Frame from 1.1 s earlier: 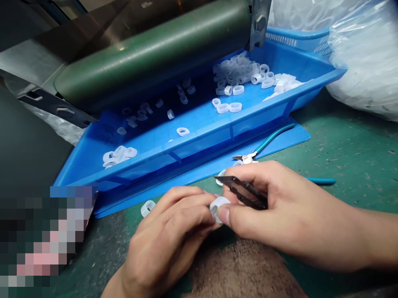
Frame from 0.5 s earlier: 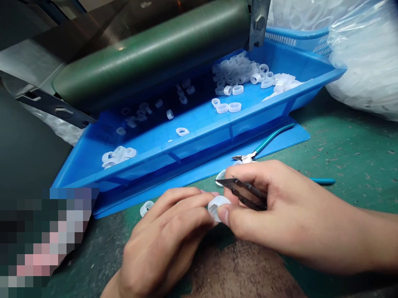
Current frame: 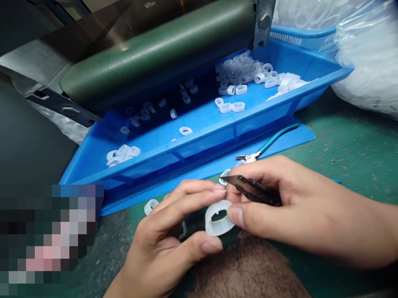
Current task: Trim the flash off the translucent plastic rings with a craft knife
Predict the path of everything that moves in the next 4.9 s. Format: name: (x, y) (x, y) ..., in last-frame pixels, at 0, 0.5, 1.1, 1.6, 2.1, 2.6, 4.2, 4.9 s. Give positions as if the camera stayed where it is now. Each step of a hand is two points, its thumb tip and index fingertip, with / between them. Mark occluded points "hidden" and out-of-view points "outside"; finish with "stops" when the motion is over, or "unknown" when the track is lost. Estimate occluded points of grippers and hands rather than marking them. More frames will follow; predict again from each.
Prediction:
black craft knife: (252, 189) (239, 197) (252, 189) (247, 205) (247, 216) (247, 228) (257, 155) (245, 173)
translucent plastic ring: (220, 218) (208, 220) (190, 207) (198, 214) (200, 218) (197, 217) hidden hidden
translucent plastic ring: hidden hidden hidden hidden hidden hidden (177, 223) (221, 209)
left hand: (229, 243)/(229, 196) (231, 234)/(212, 210) (204, 221)/(189, 192) (212, 230)/(200, 194) (212, 236)/(202, 200) (207, 234)/(198, 199) (186, 221)/(183, 199) (211, 208)/(220, 196)
right hand: (223, 219)/(245, 225) (183, 213)/(205, 204) (227, 199)/(259, 222) (236, 216)/(270, 239) unknown

